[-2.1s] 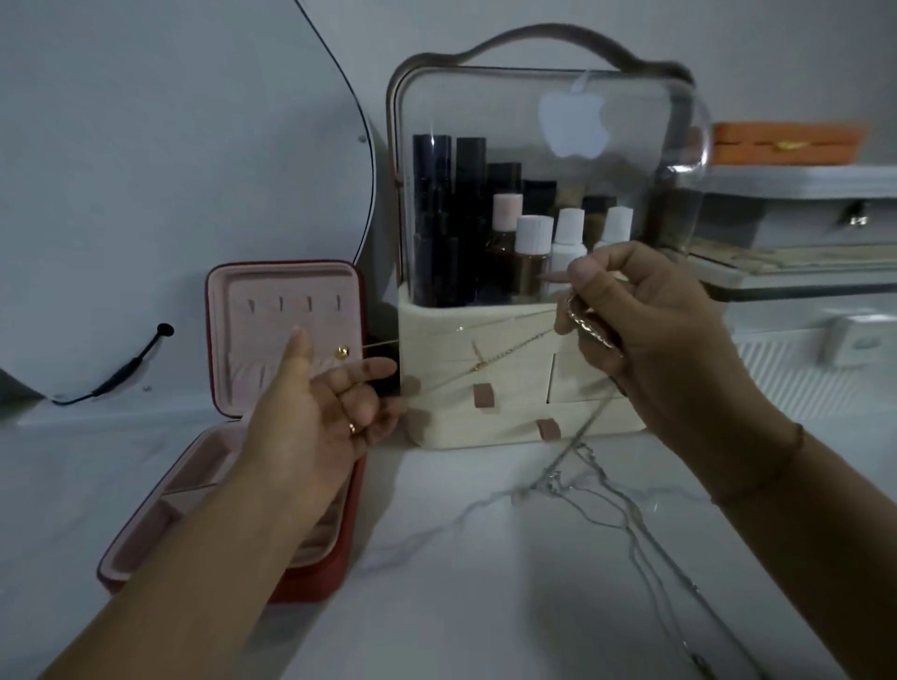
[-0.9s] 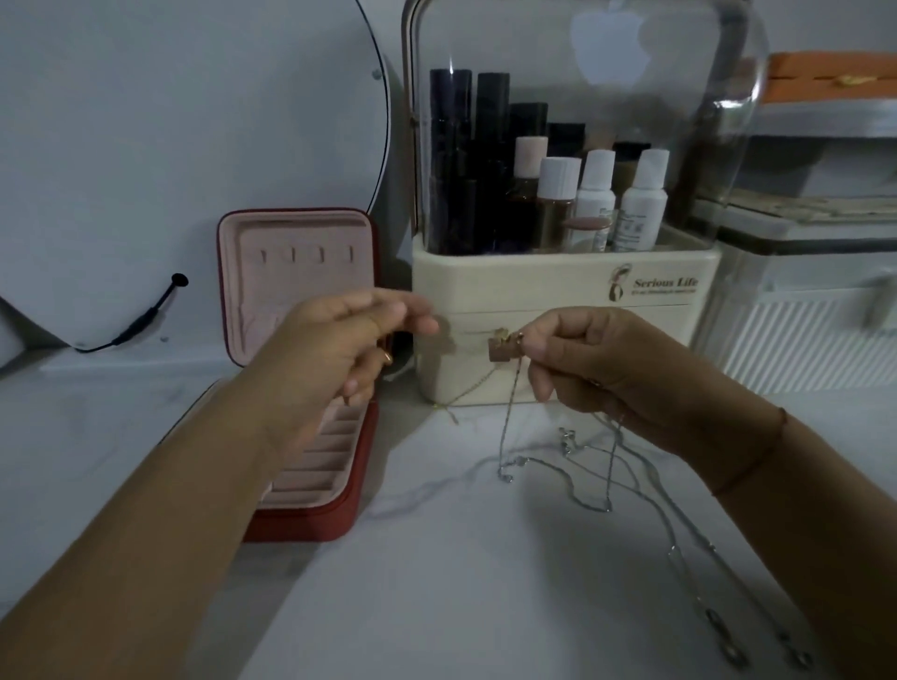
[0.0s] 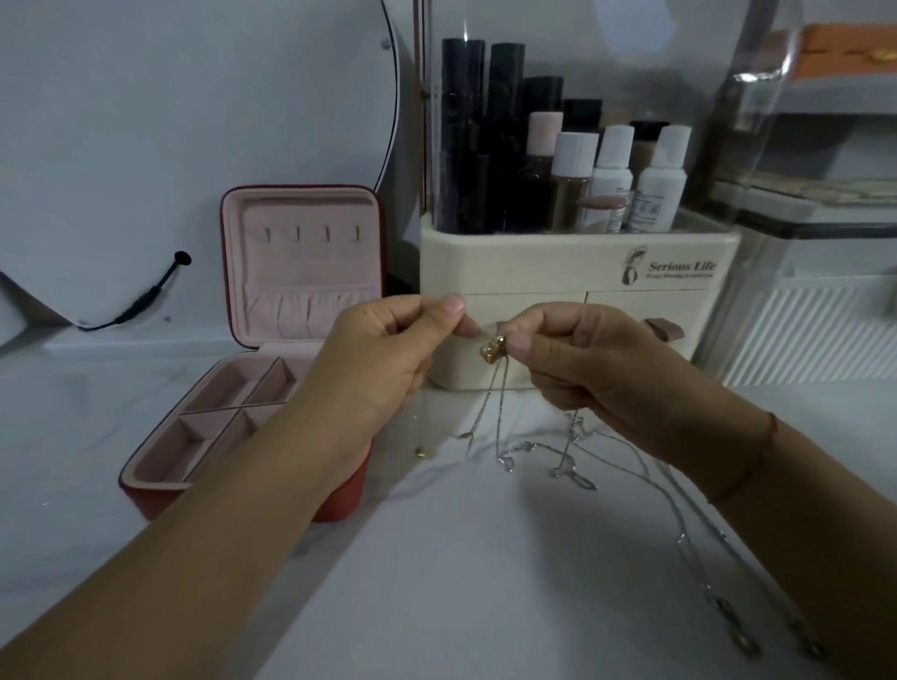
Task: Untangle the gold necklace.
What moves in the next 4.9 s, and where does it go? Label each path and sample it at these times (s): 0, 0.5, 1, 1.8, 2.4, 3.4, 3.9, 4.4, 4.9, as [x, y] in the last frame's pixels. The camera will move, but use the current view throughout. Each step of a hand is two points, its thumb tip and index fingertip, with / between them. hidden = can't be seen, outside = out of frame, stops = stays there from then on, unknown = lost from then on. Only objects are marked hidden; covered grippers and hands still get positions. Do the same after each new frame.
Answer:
gold necklace with ball pendant: [462, 400] [474, 425] [482, 435] [467, 433] [479, 435] [472, 435] [451, 405] [400, 377] [402, 361]
silver chain with rose-gold pendant: [533, 442] [533, 441] [531, 441] [519, 445] [521, 443] [522, 442] [527, 363] [531, 286] [604, 288]
left hand: [464, 299]/[481, 332] [511, 374]/[523, 324] [511, 344]/[515, 357] [462, 317]/[462, 353] [475, 326]/[470, 347] [487, 350]/[505, 366] [462, 334]/[469, 336] [399, 268]/[408, 273] [407, 300]/[419, 321]
right hand: [510, 342]/[494, 358] [517, 324]/[515, 341] [509, 326]/[513, 356] [491, 364]/[470, 351] [531, 325]/[508, 307] [515, 329]/[500, 320] [564, 272]/[547, 284] [665, 205]/[650, 217] [754, 113]/[727, 123]

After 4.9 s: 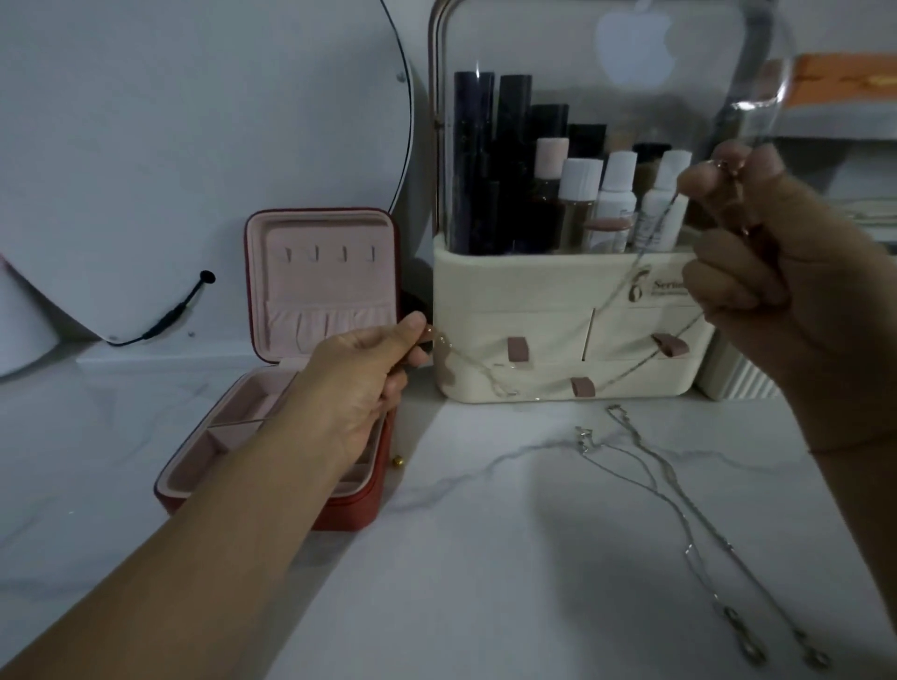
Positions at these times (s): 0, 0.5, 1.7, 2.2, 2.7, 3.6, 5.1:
gold necklace with ball pendant: [418, 376] [409, 421] [496, 522] [492, 522] [504, 507] [445, 472] [451, 466]
silver chain with rose-gold pendant: [610, 308] [675, 184] [594, 248] [572, 246] [559, 256] [506, 433] [509, 438]
left hand: [422, 318]/[434, 337] [441, 342]/[440, 372] [537, 403]/[544, 374] [540, 398]/[551, 390] [555, 426]/[568, 413] [484, 336]/[513, 343] [473, 350]/[473, 341]
right hand: [747, 150]/[721, 160] outside outside outside outside [483, 380]/[473, 388] [506, 384]/[526, 395]

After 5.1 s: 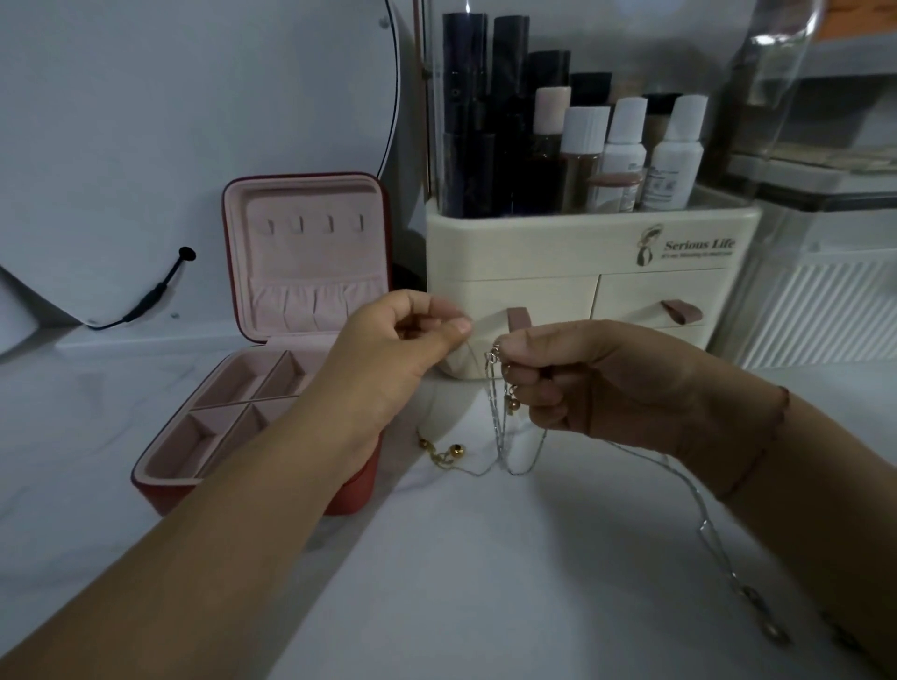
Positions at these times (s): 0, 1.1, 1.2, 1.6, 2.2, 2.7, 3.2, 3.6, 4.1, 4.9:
gold necklace with ball pendant: [448, 446] [456, 445] [453, 436] [455, 460] [438, 461] [442, 456] [437, 447] [445, 466] [447, 476] [485, 541]
silver chain with rose-gold pendant: [510, 414] [466, 378] [468, 357] [477, 348] [398, 370] [447, 356] [411, 292] [408, 282] [414, 294] [514, 276]
left hand: [470, 321]/[469, 312] [442, 260]/[450, 274] [431, 249]/[451, 262] [434, 161]/[474, 165] [405, 233]/[498, 199] [487, 140]/[453, 191] outside/[475, 28] outside/[463, 4] outside/[472, 53] [517, 50]/[534, 93]
right hand: [506, 355]/[528, 367] [505, 357]/[508, 357] [517, 373]/[510, 360] [514, 433]/[497, 429] [470, 447]/[461, 450] [475, 445]/[459, 441] [441, 463]/[420, 448] [451, 430]/[439, 438] [458, 394]/[455, 406] [444, 382]/[476, 295]

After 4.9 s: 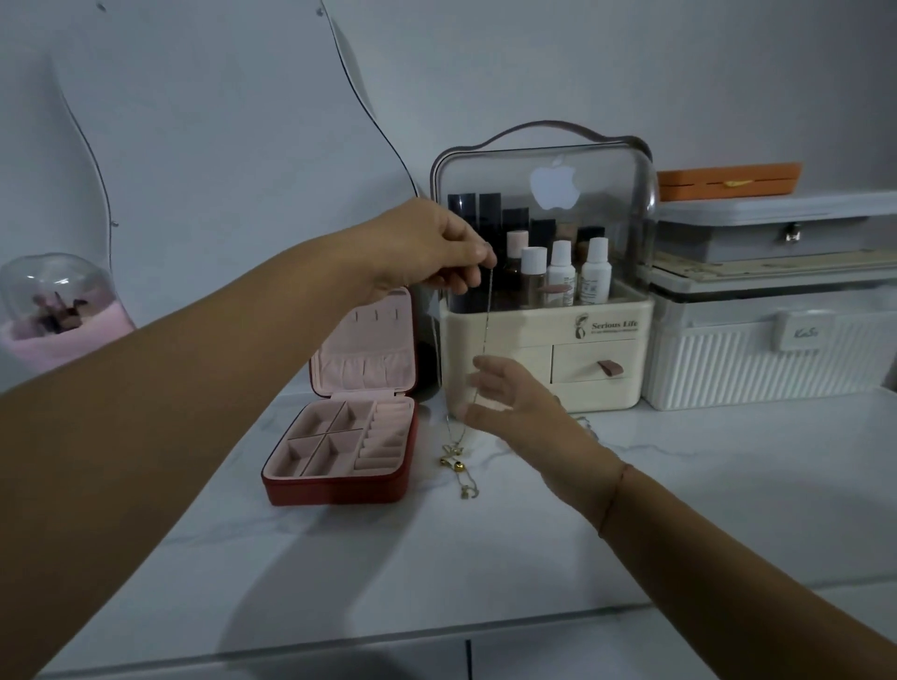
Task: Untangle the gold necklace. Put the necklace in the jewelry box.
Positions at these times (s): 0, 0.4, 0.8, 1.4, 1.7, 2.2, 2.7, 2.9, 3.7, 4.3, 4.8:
gold necklace with ball pendant: [458, 470] [458, 470] [458, 470] [458, 470] [458, 470] [458, 470] [458, 479] [456, 481] [421, 448] [373, 375] [295, 319]
silver chain with rose-gold pendant: [476, 351] [494, 371] [541, 440] [550, 491] [547, 493] [543, 491] [550, 497] stops
left hand: [480, 248]/[490, 263] [481, 262]/[487, 272] [483, 348]/[485, 350] [490, 399]/[490, 395] [501, 414]/[510, 410] [494, 406]/[493, 408] [466, 468]/[465, 447] [463, 467]/[466, 456] [419, 354]/[432, 368] [343, 334]/[363, 346] [306, 300]/[322, 307]
right hand: [451, 408]/[469, 360] [496, 462]/[490, 479] [568, 545]/[566, 540] [611, 573]/[600, 566] [607, 569]/[586, 556] [610, 571]/[582, 550] [567, 534]/[560, 510] [516, 432]/[505, 423] [446, 395]/[438, 394] [416, 339]/[420, 358] [381, 276]/[376, 294]

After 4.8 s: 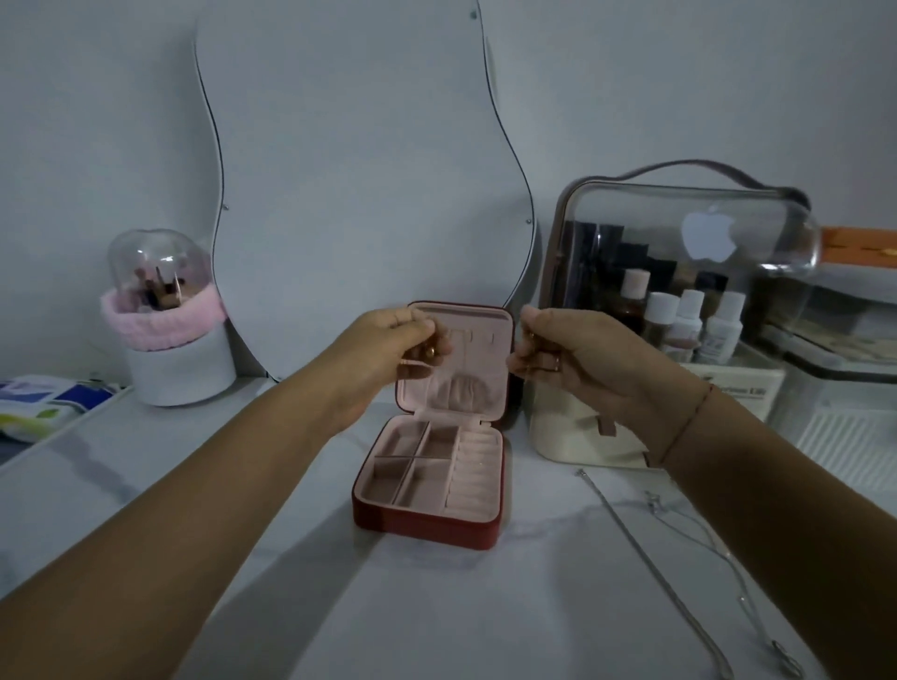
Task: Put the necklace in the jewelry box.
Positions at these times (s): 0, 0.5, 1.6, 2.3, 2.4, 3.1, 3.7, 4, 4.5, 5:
gold necklace with ball pendant: [476, 372] [451, 395] [429, 395] [421, 373] [420, 377] [425, 384] [411, 345] stops
silver chain with rose-gold pendant: [659, 575] [659, 575] [659, 575] [659, 575] [659, 575] [659, 575] [659, 575] [659, 575] [659, 575] [669, 592]
left hand: [431, 324]/[451, 335] [443, 302]/[454, 318] [418, 340]/[406, 355] [402, 363]/[400, 380] [407, 368]/[405, 388] [406, 361]/[406, 357] [405, 355]/[403, 380] [404, 354]/[402, 380] [518, 436]/[504, 462] [518, 466]/[513, 471]
right hand: [518, 313]/[514, 332] [429, 286]/[443, 307] [436, 346]/[441, 361] [421, 376]/[423, 388] [419, 391]/[417, 386] [434, 406]/[426, 425] [431, 318]/[420, 325] [438, 343]/[429, 340] [615, 497]/[622, 503] [603, 496]/[622, 517]

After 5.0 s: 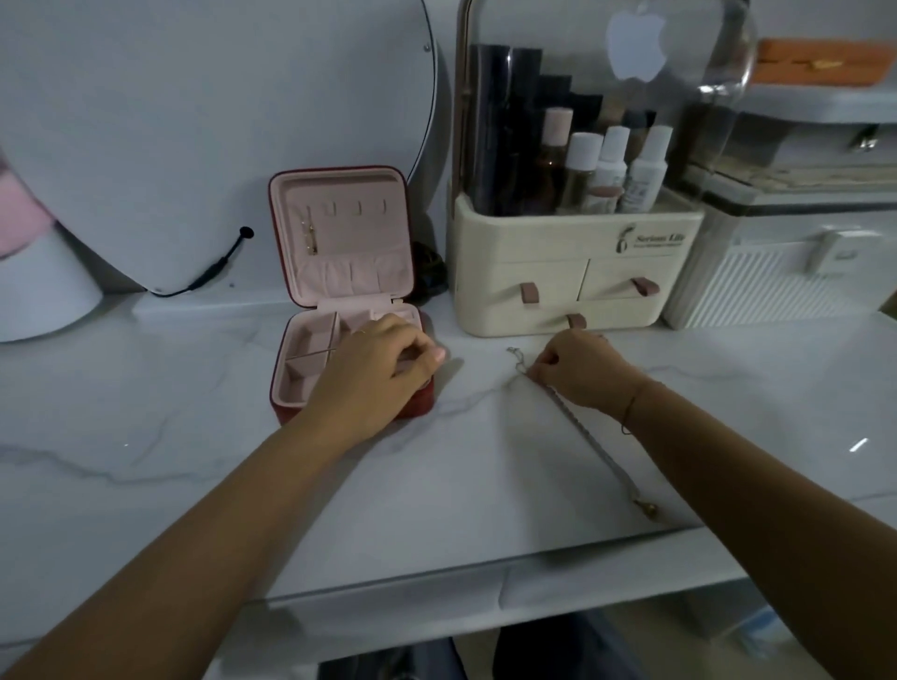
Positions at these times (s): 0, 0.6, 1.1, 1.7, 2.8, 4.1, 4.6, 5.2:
silver chain with rose-gold pendant: [589, 437] [523, 345] [324, 200] [334, 267] [325, 236] [333, 232] stops
thin silver necklace with oval pendant: [642, 421] [642, 421] [642, 421] [642, 421] [642, 421] [642, 421] [643, 429] [494, 343]
left hand: [439, 347]/[436, 353] [478, 218]/[498, 252] [308, 183]/[308, 199] [323, 226]/[330, 241] [305, 224]/[323, 269] [413, 305]/[417, 337] [412, 303]/[419, 336] [546, 235]/[560, 274]
right hand: [530, 363]/[549, 380] [481, 199]/[467, 211] [338, 184]/[344, 190] [338, 231]/[335, 257] [347, 192]/[330, 199] [593, 358]/[600, 364] [596, 350]/[600, 366] [540, 236]/[536, 266]

